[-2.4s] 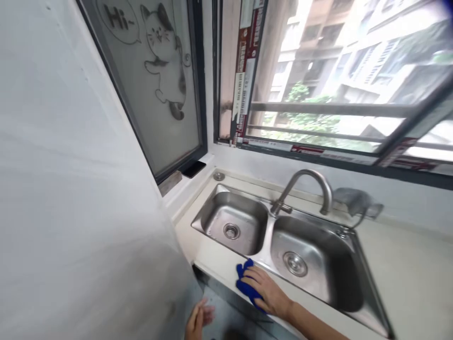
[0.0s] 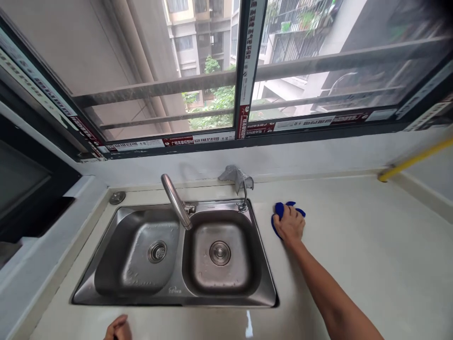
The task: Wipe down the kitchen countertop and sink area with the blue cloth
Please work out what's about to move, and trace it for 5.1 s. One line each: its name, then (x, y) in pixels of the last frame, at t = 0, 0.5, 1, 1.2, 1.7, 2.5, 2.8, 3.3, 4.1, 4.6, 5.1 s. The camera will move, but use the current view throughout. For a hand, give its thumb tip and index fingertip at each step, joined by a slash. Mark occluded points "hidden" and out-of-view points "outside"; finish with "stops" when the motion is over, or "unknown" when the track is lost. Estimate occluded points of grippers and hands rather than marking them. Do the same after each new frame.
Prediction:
blue cloth: (285, 216) (247, 203) (253, 203) (256, 215) (275, 281) (264, 246) (253, 224) (256, 234) (250, 313) (165, 310) (173, 310)
right hand: (278, 215)/(284, 205) (240, 192)/(241, 189) (249, 201)/(250, 193) (254, 215)/(253, 205) (275, 282)/(269, 264) (260, 242)/(256, 229) (248, 222)/(247, 213) (249, 232)/(248, 226) (249, 317)/(250, 299) (166, 315)/(168, 295) (188, 323)/(183, 294)

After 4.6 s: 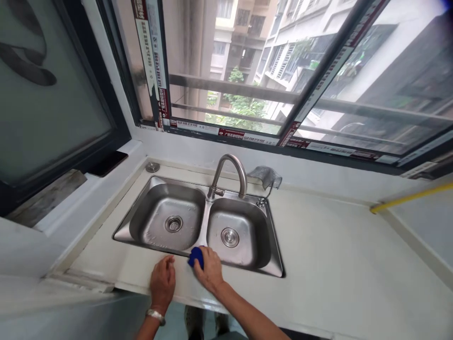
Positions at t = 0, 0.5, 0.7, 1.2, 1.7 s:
blue cloth: (197, 258) (205, 259) (206, 259) (205, 267) (205, 260)
left hand: (172, 264)/(174, 257) (208, 262)/(207, 249) (211, 266)/(206, 253) (204, 280)/(206, 268) (209, 262)/(204, 252)
right hand: (198, 261)/(199, 249) (219, 269)/(215, 248) (263, 277)/(255, 263) (309, 290)/(309, 275) (309, 291)/(309, 275)

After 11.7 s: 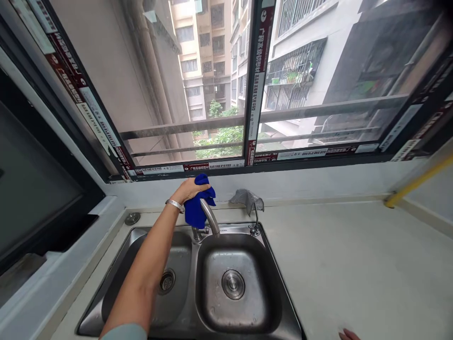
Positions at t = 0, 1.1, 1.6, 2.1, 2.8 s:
blue cloth: (199, 201) (195, 227) (196, 252) (199, 286) (187, 316)
left hand: (210, 187)/(203, 190) (185, 212)/(195, 217) (195, 248)/(193, 240) (194, 282)/(197, 267) (188, 322)/(185, 294)

